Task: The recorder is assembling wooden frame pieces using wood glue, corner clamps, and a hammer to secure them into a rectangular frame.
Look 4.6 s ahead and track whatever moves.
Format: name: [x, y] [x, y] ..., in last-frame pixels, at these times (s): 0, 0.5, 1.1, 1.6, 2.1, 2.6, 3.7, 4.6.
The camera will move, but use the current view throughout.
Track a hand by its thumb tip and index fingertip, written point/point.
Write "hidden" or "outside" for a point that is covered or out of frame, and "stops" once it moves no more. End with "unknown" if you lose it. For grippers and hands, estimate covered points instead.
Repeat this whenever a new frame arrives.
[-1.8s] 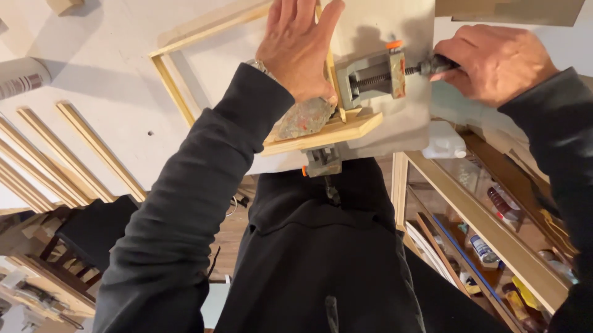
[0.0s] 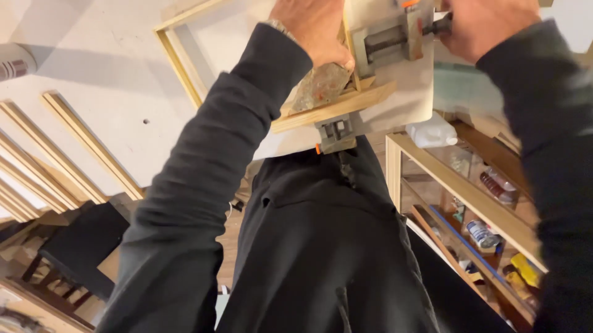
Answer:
rectangular wooden frame: hidden [254, 65] [245, 65] [264, 69] [278, 75] [281, 70] [283, 63] [281, 62]
gray metal corner clamp: [359, 85] [365, 81] [361, 86] [372, 95] [372, 95] [372, 95] [348, 78] [352, 77]
mitered wooden strip: [334, 109] [334, 109] [334, 109] [332, 125] [336, 134] [340, 143] [362, 164] [362, 164]
right hand: [444, 39]/[452, 18] [355, 174]/[348, 171] [340, 163]/[355, 163] [322, 138]/[381, 104] [320, 140]/[379, 109] [324, 146]/[349, 115] [345, 166]/[359, 168] [341, 172]/[359, 169]

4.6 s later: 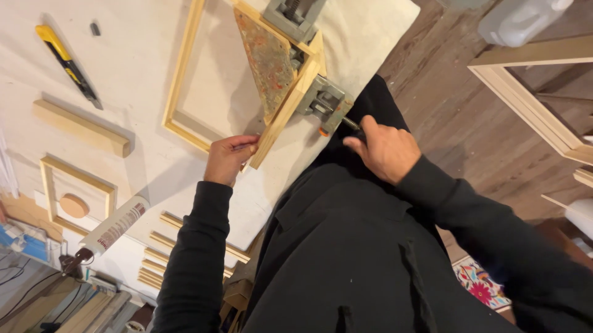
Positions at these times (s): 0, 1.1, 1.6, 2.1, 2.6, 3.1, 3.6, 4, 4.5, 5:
rectangular wooden frame: [239, 79] [260, 87] [259, 89] [254, 89] [253, 103] [253, 103] [253, 103] [290, 123] [308, 114] [249, 157]
gray metal corner clamp: [306, 57] [318, 77] [320, 76] [327, 77] [317, 65] [294, 83] [350, 91] [394, 94] [413, 98] [336, 93]
paint-stained triangular block: [268, 63] [268, 63] [268, 63] [268, 63] [268, 63] [268, 63] [268, 63] [360, 95] [384, 103] [292, 121]
mitered wooden strip: [287, 106] [287, 106] [287, 106] [287, 106] [287, 106] [287, 106] [287, 106] [339, 156] [345, 153] [291, 172]
left hand: [255, 149]/[258, 140] [306, 61]/[306, 59] [309, 59]/[308, 54] [317, 46]/[314, 42] [289, 32]/[280, 44] [322, 182]/[312, 198] [402, 182]/[406, 178] [421, 177]/[412, 179] [399, 179]/[389, 176] [378, 164]/[363, 166]
right hand: [348, 144]/[371, 134] [350, 145]/[363, 146] [349, 146]/[364, 148] [348, 143]/[362, 147] [351, 142]/[361, 138] [388, 120]/[397, 130] [457, 19]/outside [483, 21]/outside [501, 56]/[513, 43] [383, 29]/[374, 17]

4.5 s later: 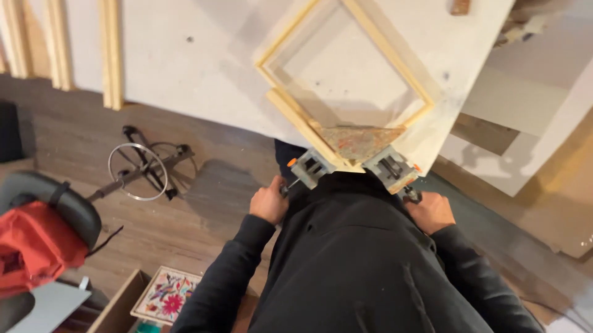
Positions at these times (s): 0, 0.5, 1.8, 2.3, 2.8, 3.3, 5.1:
rectangular wooden frame: [345, 81] [279, 34] stops
gray metal corner clamp: [352, 165] [342, 102] [349, 103] [351, 102] stops
paint-stained triangular block: [357, 143] [322, 70] [334, 72] stops
mitered wooden strip: [308, 133] [269, 90] stops
small nail: hidden hidden hidden hidden [198, 95] [189, 86] [266, 115]
left hand: [286, 192]/[283, 183] [294, 168]/[282, 158] [164, 36]/[164, 33] [153, 24]/[157, 24] [191, 91]/[197, 92] [179, 78]/[183, 82] [280, 133]/[279, 128]
right hand: [405, 201]/[412, 202] [406, 115]/[414, 103] [263, 156]/[282, 143] [262, 154]/[281, 142] [214, 124]/[223, 115] [196, 90]/[198, 89] unknown

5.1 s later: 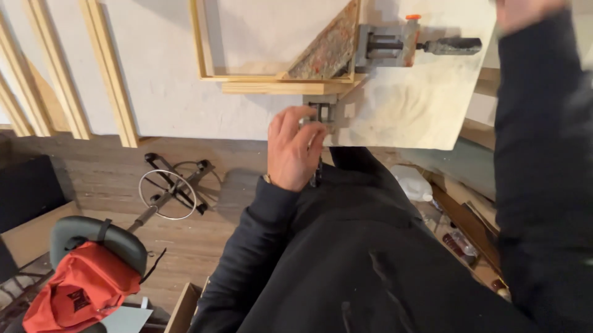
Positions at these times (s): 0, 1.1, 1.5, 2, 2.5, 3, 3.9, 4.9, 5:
wooden-handled hammer: hidden [468, 180] [462, 180] [454, 177] [413, 136] [388, 123] [413, 136] [397, 120] [387, 134]
left hand: [323, 136]/[322, 130] [355, 89]/[352, 94] [355, 90]/[353, 95] [355, 88]/[352, 93] [354, 87]/[349, 94] [349, 86]/[347, 94] [347, 76]/[336, 37] [348, 60]/[343, 29] [348, 61]/[345, 31]

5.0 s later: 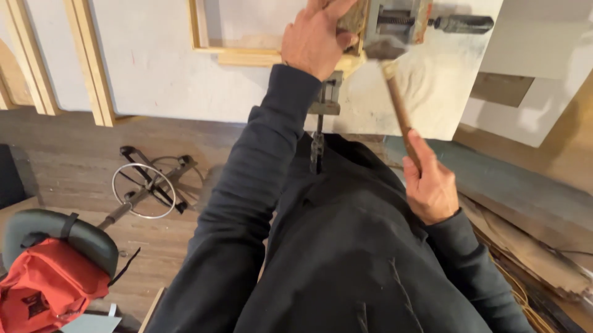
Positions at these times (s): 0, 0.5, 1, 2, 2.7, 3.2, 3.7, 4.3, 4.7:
rectangular wooden frame: [273, 11] [273, 11] [273, 11] [273, 11] [287, 24] [280, 17] [273, 9] stops
gray metal corner clamp: [357, 56] [357, 56] [357, 56] [342, 57] [311, 120] [295, 111] [292, 101] stops
paint-stained triangular block: [352, 20] [352, 20] [352, 20] [352, 20] [305, 91] [291, 80] [283, 69] stops
mitered wooden strip: [278, 59] [278, 59] [278, 59] [278, 59] [244, 86] [214, 70] [147, 47] stops
wooden-handled hammer: [398, 104] [387, 100] [403, 97] outside stops
left hand: [352, 34]/outside [350, 35]/[349, 2] [349, 35]/[345, 5] [314, 146]/[297, 136] [247, 164]/[239, 159] [230, 151]/[216, 147] [217, 153]/[215, 141] [223, 167]/[217, 148] [206, 156]/[206, 148]
right hand: [407, 157]/[418, 129] [403, 152]/[409, 124] [410, 150]/[420, 121] [440, 2]/outside [377, 152]/[384, 150] [346, 146]/[357, 139] [364, 122]/[361, 145] [378, 128]/[375, 138] [387, 140]/[380, 146]

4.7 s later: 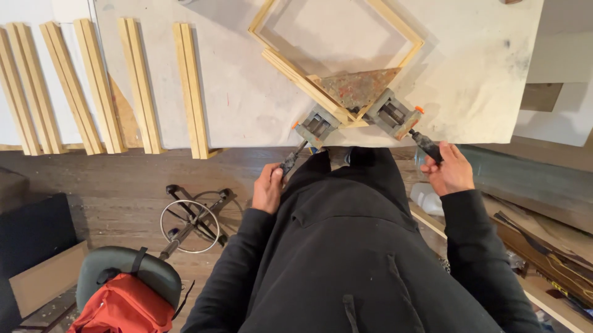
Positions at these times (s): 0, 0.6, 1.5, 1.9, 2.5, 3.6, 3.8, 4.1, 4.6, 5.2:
rectangular wooden frame: [337, 42] [337, 42] [337, 42] [337, 42] [337, 42] [432, 70] [425, 91] [419, 99] [429, 129] [418, 124]
gray metal corner clamp: [355, 117] [350, 117] [351, 117] [350, 114] [351, 101] [372, 83] stops
paint-stained triangular block: [357, 89] [357, 89] [357, 89] [357, 89] [398, 56] [479, 37] stops
left hand: [282, 170]/[281, 164] [274, 167]/[271, 165] [333, 134]/[299, 105] [330, 127]/[308, 104] [331, 126]/[300, 94] [359, 53]/[360, 17] [362, 67]/[366, 40] [359, 75]/[364, 50] [390, 117]/[400, 87] [373, 133]/[382, 102]
right hand: [444, 143]/[438, 148] [434, 149]/[429, 154] [372, 128]/[399, 93] [367, 121]/[390, 93] [391, 93]/[413, 48] [521, 109]/[508, 83] [494, 112]/[490, 97] [486, 117]/[487, 104] [436, 77]/[461, 24] [458, 56]/[440, 65]

